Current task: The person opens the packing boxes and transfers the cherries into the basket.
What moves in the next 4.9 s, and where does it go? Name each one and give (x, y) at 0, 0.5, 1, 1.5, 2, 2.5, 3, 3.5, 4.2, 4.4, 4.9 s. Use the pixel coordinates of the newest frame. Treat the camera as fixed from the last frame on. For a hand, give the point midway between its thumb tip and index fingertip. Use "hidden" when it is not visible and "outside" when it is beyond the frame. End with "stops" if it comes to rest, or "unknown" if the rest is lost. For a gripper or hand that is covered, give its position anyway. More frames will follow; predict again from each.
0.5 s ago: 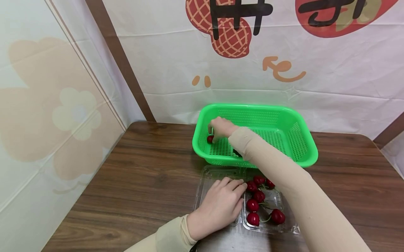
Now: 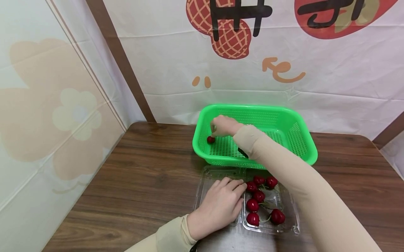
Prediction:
right hand: (204, 135) (212, 132) (221, 127) (234, 126) (246, 130) (256, 142) (259, 158) (261, 178) (262, 200) (262, 205) (265, 214)

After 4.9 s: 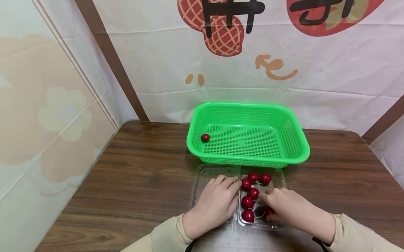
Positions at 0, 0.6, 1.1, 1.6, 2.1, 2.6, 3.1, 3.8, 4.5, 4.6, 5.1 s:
red cherry: (270, 211) (270, 212) (270, 211) (269, 204) (268, 196) (268, 185) (266, 176) (261, 162) (251, 143) (249, 141) (243, 130)
right hand: (259, 212) (259, 213) (262, 211) (259, 205) (256, 198) (256, 186) (254, 177) (248, 164) (239, 146) (238, 143) (231, 134)

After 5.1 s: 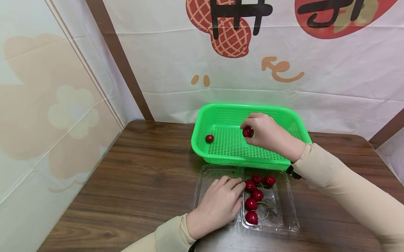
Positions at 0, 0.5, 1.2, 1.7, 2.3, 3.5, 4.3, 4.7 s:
red cherry: (248, 132) (246, 127) (243, 123) (237, 123) (231, 125) (222, 130) (219, 135) (218, 136)
right hand: (236, 135) (234, 129) (231, 126) (226, 126) (220, 127) (213, 132) (208, 137) (207, 137)

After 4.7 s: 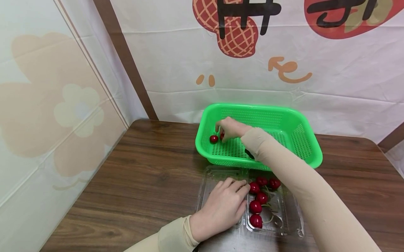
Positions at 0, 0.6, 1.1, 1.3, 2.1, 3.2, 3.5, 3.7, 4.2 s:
right hand: (211, 137) (210, 138) (210, 139) (210, 139) (210, 134) (223, 132) (228, 132) (231, 132) (238, 137)

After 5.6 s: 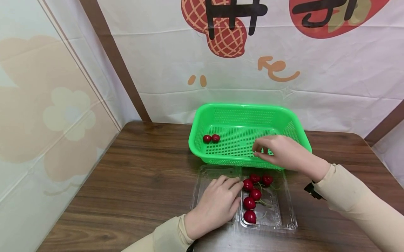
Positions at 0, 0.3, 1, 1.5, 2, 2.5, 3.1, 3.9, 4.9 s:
right hand: (246, 155) (248, 160) (249, 176) (248, 188) (244, 195) (241, 201) (239, 204) stops

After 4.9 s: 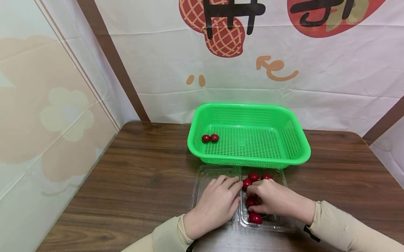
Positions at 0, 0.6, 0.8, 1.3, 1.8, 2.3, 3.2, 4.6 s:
red cherry: (252, 202) (255, 200) (257, 198) (258, 195) (259, 190) (260, 181) (261, 165) (252, 139)
right hand: (241, 203) (242, 199) (244, 197) (245, 195) (247, 191) (248, 182) (249, 166) (239, 143)

